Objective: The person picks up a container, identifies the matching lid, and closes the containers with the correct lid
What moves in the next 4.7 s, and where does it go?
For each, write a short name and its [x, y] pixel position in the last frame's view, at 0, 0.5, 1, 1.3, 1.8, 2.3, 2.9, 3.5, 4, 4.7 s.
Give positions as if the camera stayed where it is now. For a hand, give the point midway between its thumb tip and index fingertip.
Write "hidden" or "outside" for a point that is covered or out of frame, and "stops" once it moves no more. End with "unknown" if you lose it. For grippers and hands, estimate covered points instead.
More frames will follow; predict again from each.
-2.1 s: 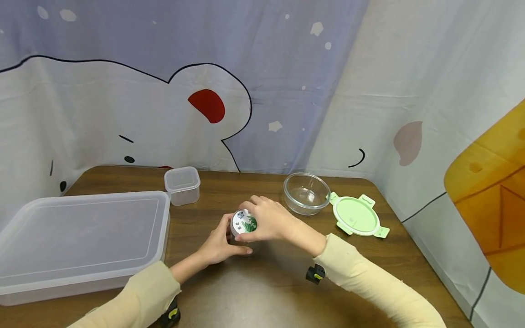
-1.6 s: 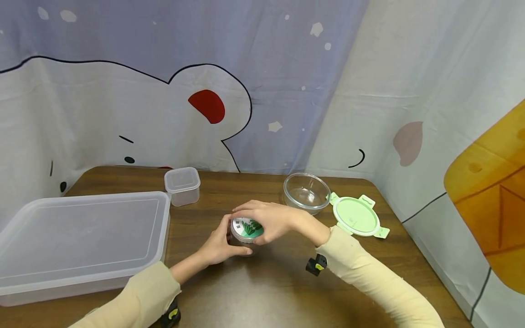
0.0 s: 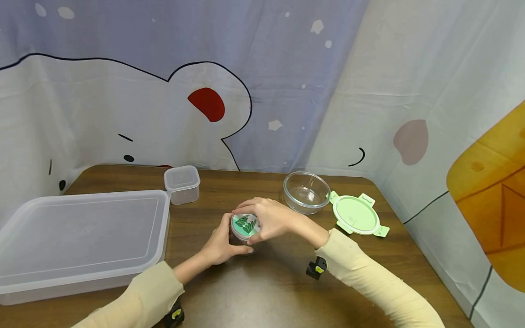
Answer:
small clear round jar: [243, 240] [243, 240] [240, 231] [237, 222] [238, 206] [236, 196] stops
jar lid with green and white label: [246, 223] [247, 223] [245, 215] [240, 204] [239, 187] [236, 177] stops
left hand: [246, 230] [246, 230] [242, 221] [236, 213] [234, 206] [235, 199] [253, 203] [279, 196] [283, 188] [284, 193]
right hand: [241, 226] [241, 226] [241, 219] [240, 211] [241, 197] [241, 187] [259, 181] [310, 171] [322, 177] [320, 185]

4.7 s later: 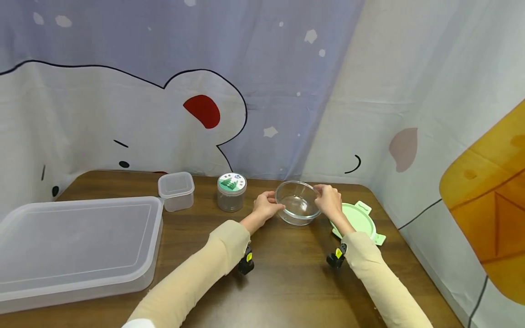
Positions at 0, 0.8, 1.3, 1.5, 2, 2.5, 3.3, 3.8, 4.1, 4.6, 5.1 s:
round glass bowl: [298, 202] [275, 229] [260, 242] [256, 244] [250, 245] [249, 242] stops
light green lid with locking tabs: [355, 221] [355, 221] [355, 221] [355, 221] [352, 220] [352, 221] [344, 213] [336, 202] [319, 200] [281, 214] hidden
left hand: [279, 199] [252, 225] [237, 234] [232, 235] [225, 237] [223, 235] [222, 227] [221, 223] [223, 219] [236, 209] unknown
right hand: [315, 191] [290, 209] [273, 217] [283, 214] [332, 231] [335, 234] [340, 222] [336, 223] [326, 222] [308, 236] unknown

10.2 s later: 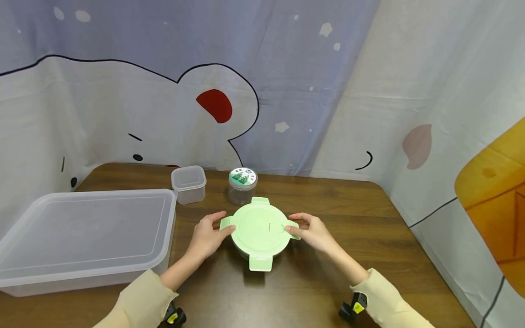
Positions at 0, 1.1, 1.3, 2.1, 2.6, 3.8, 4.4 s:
left hand: [230, 219] [234, 219] [234, 220] [235, 220] [235, 219] [268, 247] [271, 255]

